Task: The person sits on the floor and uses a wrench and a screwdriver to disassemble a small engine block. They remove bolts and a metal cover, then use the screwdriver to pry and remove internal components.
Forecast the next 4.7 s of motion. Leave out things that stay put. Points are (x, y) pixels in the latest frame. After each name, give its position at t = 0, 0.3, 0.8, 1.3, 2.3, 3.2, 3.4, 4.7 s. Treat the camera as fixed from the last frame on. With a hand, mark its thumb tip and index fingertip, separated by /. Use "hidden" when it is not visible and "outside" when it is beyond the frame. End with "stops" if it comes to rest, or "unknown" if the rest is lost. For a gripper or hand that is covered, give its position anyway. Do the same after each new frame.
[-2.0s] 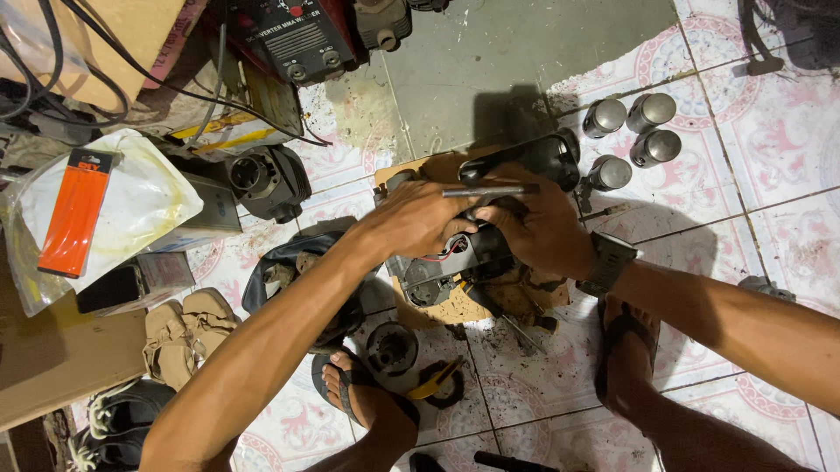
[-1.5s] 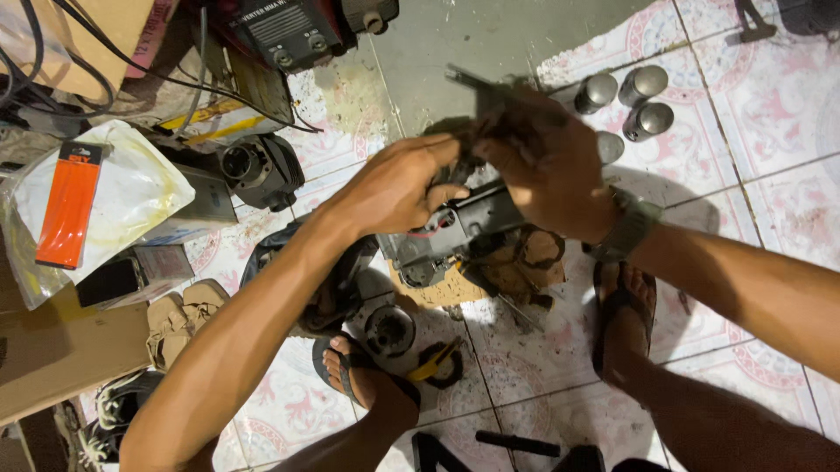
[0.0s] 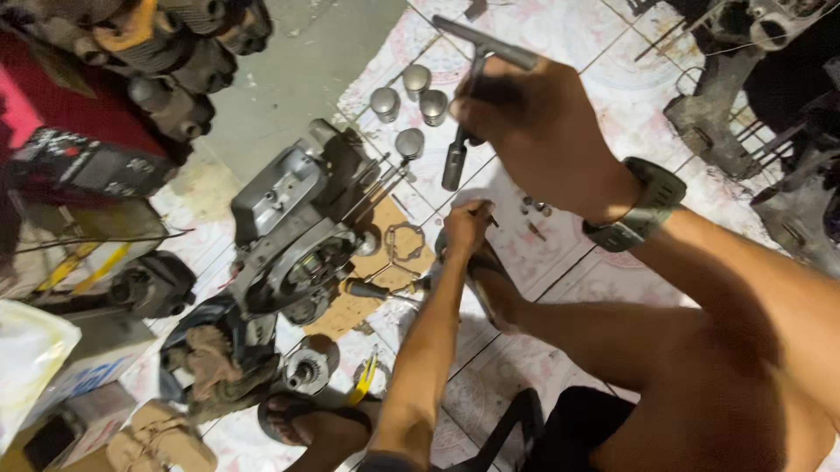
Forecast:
T-handle socket wrench: (469, 94) (448, 96) (441, 173) (403, 223) (418, 242) (417, 256) stops
black and orange screwdriver: (370, 290) (370, 290) (370, 290) (360, 291) (356, 294) (349, 301) (347, 311) (315, 339)
small dark bolt: (492, 219) (509, 222) hidden hidden hidden hidden hidden hidden
left hand: (489, 206)/(491, 206) (506, 211)/(497, 212) (475, 221)/(475, 226) (373, 286)/(363, 299) (368, 300)/(354, 308) (371, 293)/(360, 309) (363, 303)/(351, 314) (303, 322)/(318, 316)
right hand: (449, 104)/(459, 120) (441, 109)/(450, 115) (438, 165)/(454, 166) (414, 237)/(424, 230) (424, 292)/(421, 274) (397, 314)/(396, 298) (390, 321)/(400, 319) (296, 409)/(285, 409)

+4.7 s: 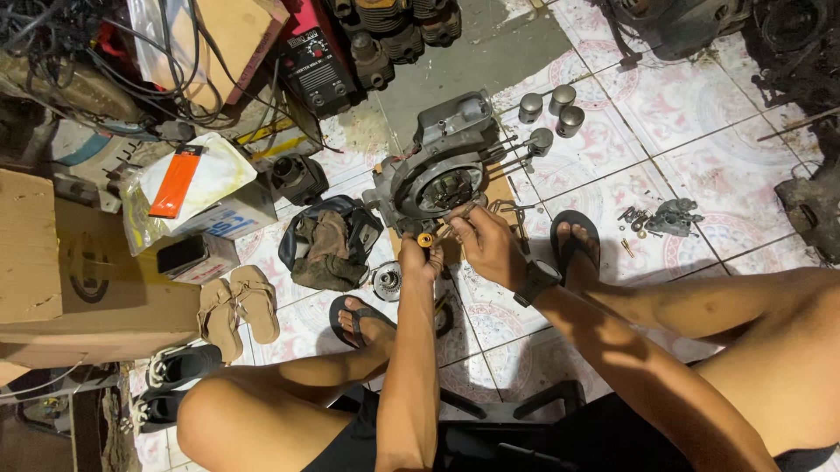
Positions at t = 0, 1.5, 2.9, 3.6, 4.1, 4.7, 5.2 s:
black and orange screwdriver: (425, 243) (349, 204) outside outside outside outside (419, 31)
left hand: (416, 234)/(425, 237) (346, 191)/(331, 184) (416, 34)/outside (414, 48)/(420, 29) (423, 46)/(432, 28) (428, 32)/(442, 34) (446, 66)/(455, 75)
right hand: (457, 219)/(447, 219) (437, 239)/(430, 247) (431, 102)/(427, 96) (435, 114)/(430, 108) (433, 111)/(433, 106) (431, 114)/(430, 110) (456, 148)/(453, 145)

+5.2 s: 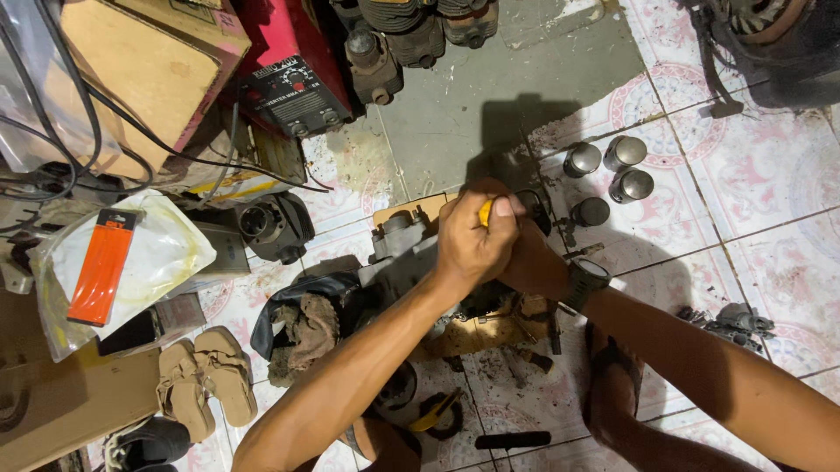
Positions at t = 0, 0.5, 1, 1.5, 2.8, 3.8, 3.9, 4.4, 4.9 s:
black and orange screwdriver: (488, 215) (476, 220) (489, 221) (483, 228) (506, 216) (503, 220) (502, 225) (484, 222) (493, 213)
left hand: (509, 207)/(518, 211) (497, 237)/(499, 203) (491, 247)/(493, 195) (487, 262)/(478, 206) (458, 265)/(471, 231) (464, 252)/(473, 243) (464, 252)/(476, 240) (458, 257)/(456, 250) (462, 259)/(467, 246)
right hand: (487, 238)/(484, 236) (475, 245)/(473, 242) (473, 230)/(471, 232) (466, 244)/(476, 234) (476, 239)/(489, 239) (485, 242)/(483, 234) (486, 241)/(483, 229) (480, 236)/(473, 234) (487, 239)/(487, 233)

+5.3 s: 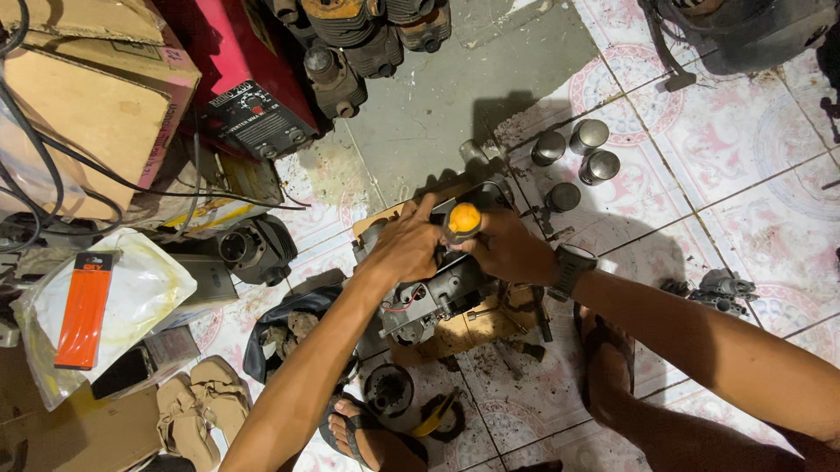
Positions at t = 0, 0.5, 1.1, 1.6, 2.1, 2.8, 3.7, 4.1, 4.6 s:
black and orange screwdriver: (461, 224) (458, 218) (459, 219) (461, 218) (465, 218) (485, 163) (437, 197) (447, 195) (442, 189)
gray metal tray-shaped cover: (478, 206) (478, 206) (478, 206) (478, 206) (478, 206) (478, 206) (467, 228) (471, 227) (468, 222)
right hand: (455, 238)/(446, 238) (454, 238)/(447, 236) (448, 241)/(448, 238) (449, 239)/(450, 233) (452, 240)/(451, 232) (470, 218)/(459, 203) (502, 254)/(478, 203) (495, 249)/(468, 197) (505, 245)/(487, 196)

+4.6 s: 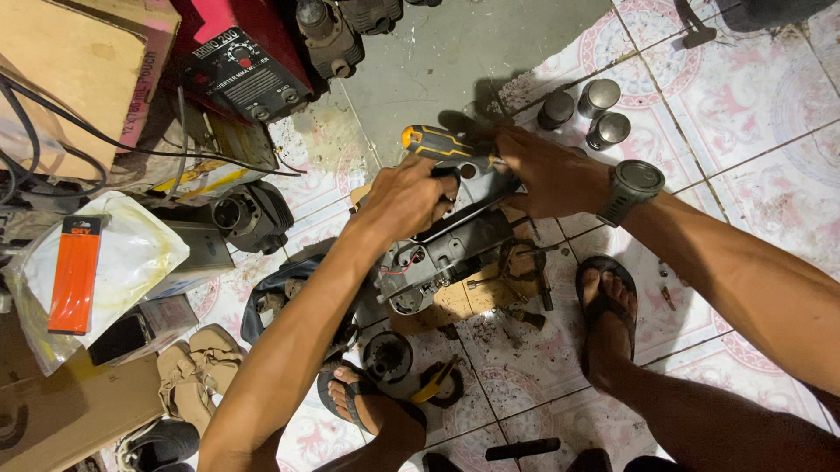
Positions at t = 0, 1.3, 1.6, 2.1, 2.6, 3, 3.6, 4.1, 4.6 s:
black and orange screwdriver: (444, 146) outside (777, 256) (684, 245) (669, 241) (734, 275) (731, 302) (608, 292) (571, 291)
gray metal tray-shaped cover: (470, 181) (739, 256) (690, 256) (638, 249) (625, 243) (626, 251) stops
left hand: (442, 212)/(448, 203) (533, 386)/(536, 372) (580, 322)/(577, 310) (593, 281)/(588, 274) (621, 269)/(608, 263) (666, 255)/(657, 248) (633, 289)/(629, 292) (544, 343)/(545, 355) (505, 364)/(509, 372)
right hand: (508, 206)/(491, 153) (789, 382)/outside (701, 310)/(749, 302) (633, 294)/(676, 290) (619, 283)/(661, 285) (682, 303)/(705, 307) (697, 319)/(687, 324) (610, 327)/(610, 332) (569, 317)/(575, 320)

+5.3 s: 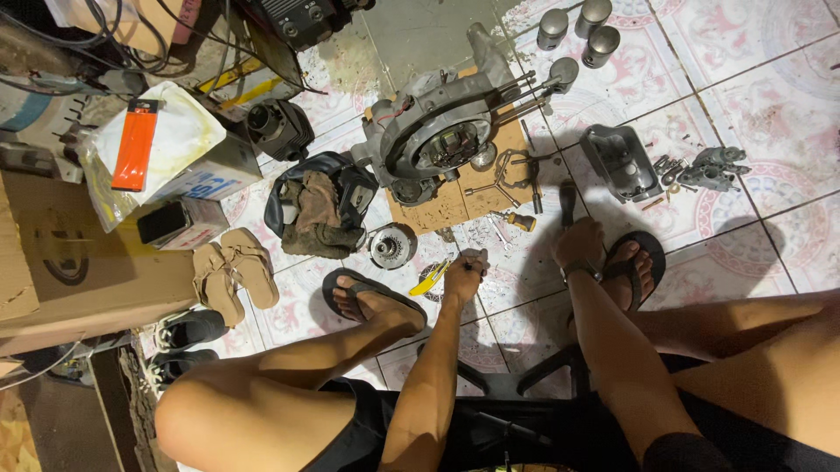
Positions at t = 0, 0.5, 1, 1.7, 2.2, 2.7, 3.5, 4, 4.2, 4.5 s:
T-handle socket wrench: (534, 184) (534, 184) (537, 180) (512, 199) (493, 205) (485, 214) (445, 218) (445, 228) (450, 237) (447, 227)
round metal clutch gear: (390, 246) (390, 246) (390, 246) (393, 245) (377, 246) (368, 249) stops
left hand: (480, 261)/(481, 266) (475, 263)/(477, 266) (453, 267)/(450, 269) (422, 250)/(365, 245) (401, 253)/(353, 250) (397, 252)/(340, 256) (423, 221)/(422, 226) (441, 207)/(436, 211) stops
right hand: (564, 228)/(581, 229) (532, 202)/(540, 194) (551, 181)/(560, 172) (535, 168)/(536, 179) (482, 200)/(491, 201) (481, 221)/(485, 220) (446, 217)/(445, 228) (452, 225)/(449, 236) (452, 232)/(454, 239) (440, 211)/(444, 226)

